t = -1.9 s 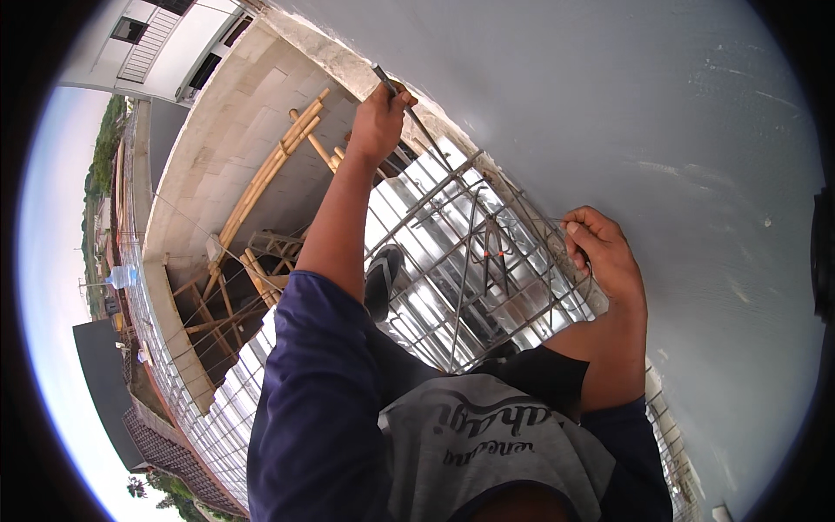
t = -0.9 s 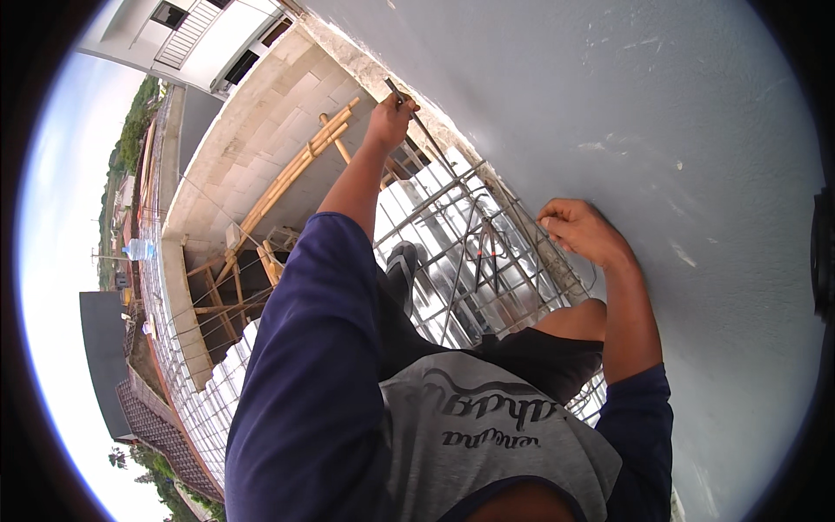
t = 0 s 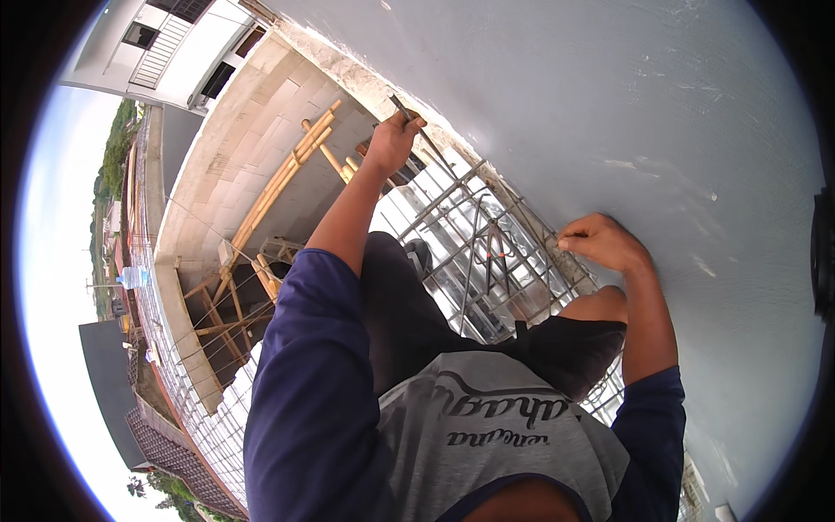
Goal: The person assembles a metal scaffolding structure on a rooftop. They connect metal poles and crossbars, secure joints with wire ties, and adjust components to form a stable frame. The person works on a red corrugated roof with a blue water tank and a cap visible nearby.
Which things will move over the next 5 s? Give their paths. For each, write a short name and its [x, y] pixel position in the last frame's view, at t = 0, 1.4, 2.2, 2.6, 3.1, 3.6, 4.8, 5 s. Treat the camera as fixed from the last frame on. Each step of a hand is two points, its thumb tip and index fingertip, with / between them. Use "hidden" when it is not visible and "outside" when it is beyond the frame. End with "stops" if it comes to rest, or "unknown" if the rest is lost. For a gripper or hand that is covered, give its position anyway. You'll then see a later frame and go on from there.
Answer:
long hooked steel rebar: [424, 134] [436, 139] [453, 141] [473, 144] [495, 153] hidden [503, 152] [503, 151]
left hand: [421, 120]/[416, 126] [444, 143]/[440, 142] [449, 154]/[447, 155] [453, 167]/[454, 162] [462, 166]/[463, 158] [452, 191]/[454, 188] [459, 203]/[460, 188] [466, 202]/[465, 190]
right hand: [563, 244]/[564, 243] [534, 246]/[536, 246] [496, 176]/[491, 172] [481, 172]/[478, 173] [471, 185]/[472, 182] unknown

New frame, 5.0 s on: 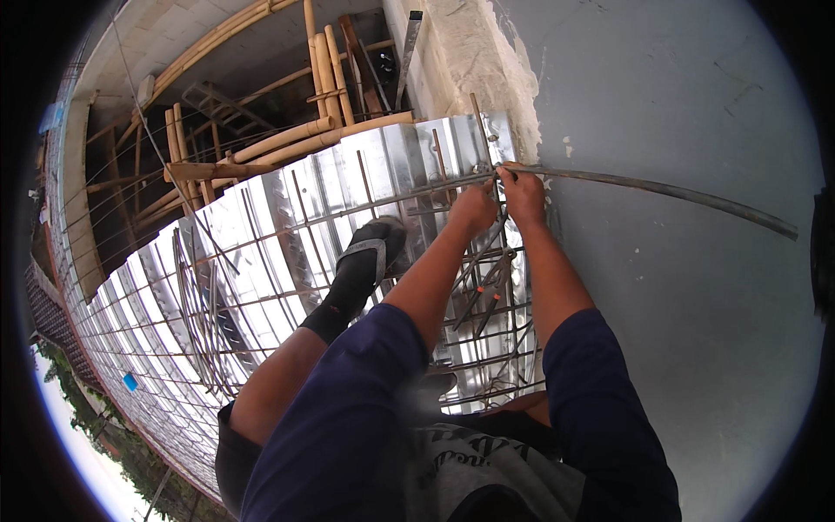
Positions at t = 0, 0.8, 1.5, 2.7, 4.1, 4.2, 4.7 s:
long hooked steel rebar: [574, 175] [571, 161] [548, 246] [548, 292] [201, 138] [135, 146] [102, 153]
left hand: [487, 202]/[491, 180] [498, 204]/[494, 183] [500, 215]/[495, 195] [508, 218]/[501, 207] [235, 290]/[242, 299] [219, 288]/[230, 298] [189, 268]/[198, 280]
right hand: [502, 169]/[507, 167] [508, 186]/[508, 171] [509, 194]/[509, 192] [535, 220]/[536, 204] [479, 294]/[492, 294] [476, 290]/[486, 292] [470, 297]/[480, 292]

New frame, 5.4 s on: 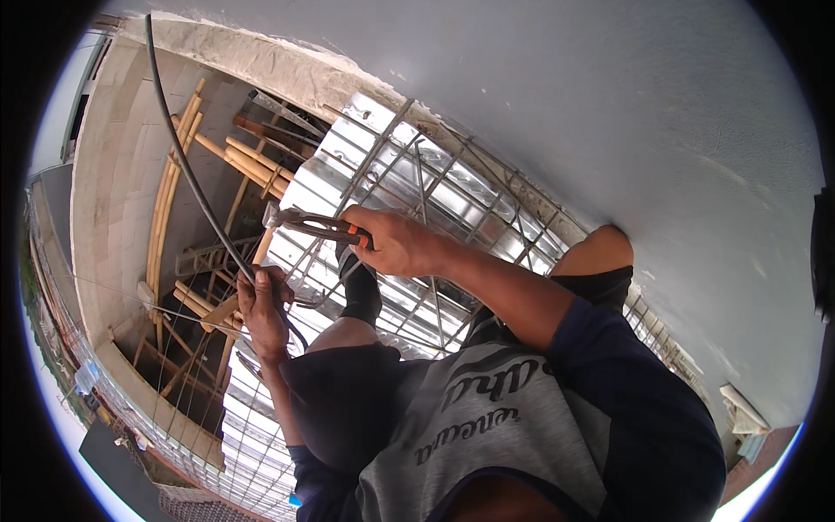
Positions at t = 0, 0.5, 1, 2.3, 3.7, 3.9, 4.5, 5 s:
long hooked steel rebar: [209, 213] [182, 224] [206, 219] [129, 239] hidden hidden hidden hidden
L-hooked steel rebar: [425, 219] [425, 219] [425, 219] [425, 219] outside outside hidden hidden
orange-trimmed pincer pliers: [333, 228] [514, 223] [517, 221] [530, 227] outside outside hidden hidden
rectangular steel stirrup: [300, 271] [291, 248] [300, 237] [233, 273] hidden hidden hidden hidden
left hand: [255, 272]/[263, 273] [233, 261]/[242, 267] [236, 241]/[243, 251] [177, 290]/[194, 295] unknown
right hand: [353, 248]/[349, 229] [518, 235]/[519, 230] [528, 236]/[529, 229] [553, 244]/[549, 233] outside outside unknown

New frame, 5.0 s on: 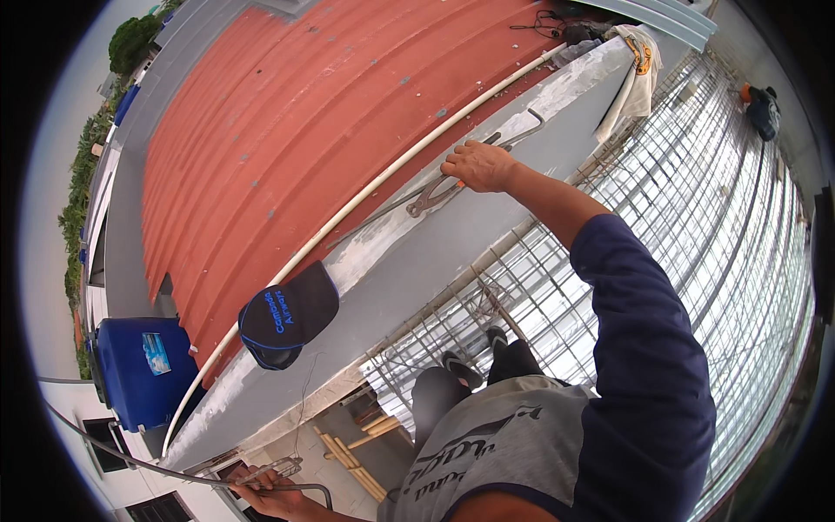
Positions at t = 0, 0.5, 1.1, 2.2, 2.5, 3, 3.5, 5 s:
long hooked steel rebar: [176, 475] [196, 430] [179, 392] [315, 170] [412, 118] [515, 53] [549, 1] [553, 35]
orange-trimmed pincer pliers: [441, 192] [449, 176] [450, 166] [562, 76] [567, 63] stops
rectangular steel stirrup: [274, 471] [285, 431] [275, 391] [541, 209] [555, 143] [584, 137] [539, 167] [553, 104]
thin bent tie wire: hidden [226, 443] hidden [454, 237] [463, 156] [470, 166] [474, 174] [446, 147]
left hand: [227, 481]/[242, 479] [239, 442]/[256, 443] [223, 404]/[236, 401] [474, 227]/[479, 237] [483, 147]/[493, 163] [531, 131]/[543, 151] [474, 176]/[495, 187] [442, 153]/[467, 139]
right hand: [463, 177]/[456, 172] [476, 164]/[463, 163] [468, 168]/[463, 147] [578, 84]/[566, 71] [576, 114]/[535, 82] [519, 49]/[498, 57] outside [576, 65]/[573, 72]

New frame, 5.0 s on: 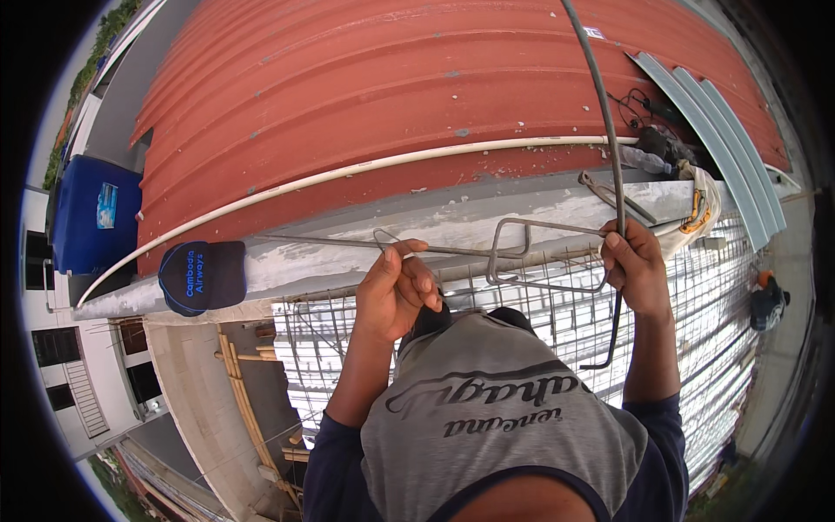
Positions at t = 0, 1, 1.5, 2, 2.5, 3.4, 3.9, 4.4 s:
long hooked steel rebar: [617, 176] [693, 176] [665, 175] [673, 157] [638, 153] [735, 217] [714, 164] [587, 164]
rectangular steel stirrup: [548, 256] [632, 221] [608, 234] [614, 216] [577, 215] [525, 144] [447, 64] [487, 217]
left hand: [380, 247]/[418, 243] [417, 108]/[424, 105] [426, 144]/[423, 156] [488, 124]/[487, 127] [550, 247]/[551, 240] unknown
right hand: [610, 234]/[602, 234] [683, 223]/[680, 233] [661, 232]/[661, 234] [662, 217]/[659, 210] [637, 191]/[626, 189] unknown

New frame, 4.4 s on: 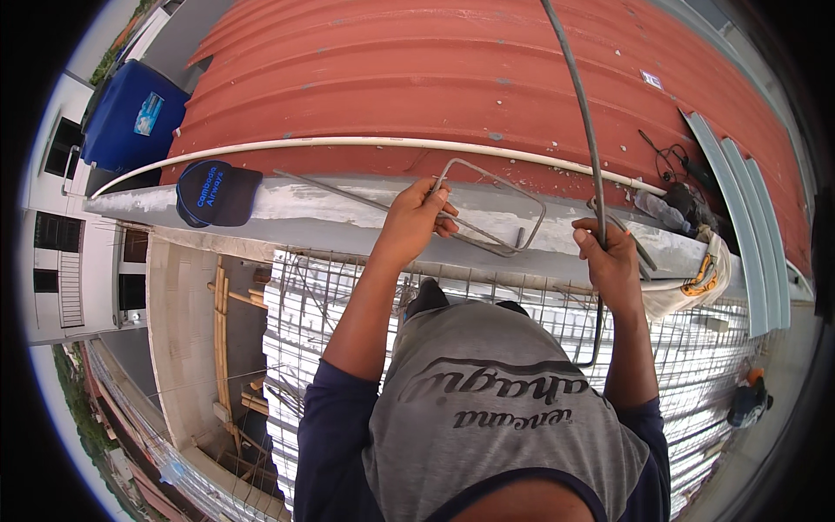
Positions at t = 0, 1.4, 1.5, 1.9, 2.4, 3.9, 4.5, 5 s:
long hooked steel rebar: [598, 183] [587, 227] [585, 227] [577, 232] [597, 238] [572, 230] [572, 218] [638, 176]
L-hooked steel rebar: [389, 209] [463, 223] [462, 225] [465, 222] [484, 217] [488, 225] [463, 224] [447, 215]
rectangular steel stirrup: [489, 206] [556, 218] [555, 217] [553, 209] [572, 206] [572, 189] [539, 170] [521, 170]
left hand: [440, 190]/[448, 195] [528, 256]/[530, 245] [529, 256]/[530, 246] [541, 258]/[538, 251] [548, 251]/[543, 241] [575, 240]/[558, 236] [555, 218]/[537, 220] [533, 215]/[517, 217]
right hand: [579, 236]/[578, 230] [584, 245]/[574, 243] [582, 244]/[572, 243] [572, 235]/[566, 244] [593, 235]/[584, 238] [568, 226]/[565, 231] [576, 228]/[564, 231] [643, 194]/[644, 190]

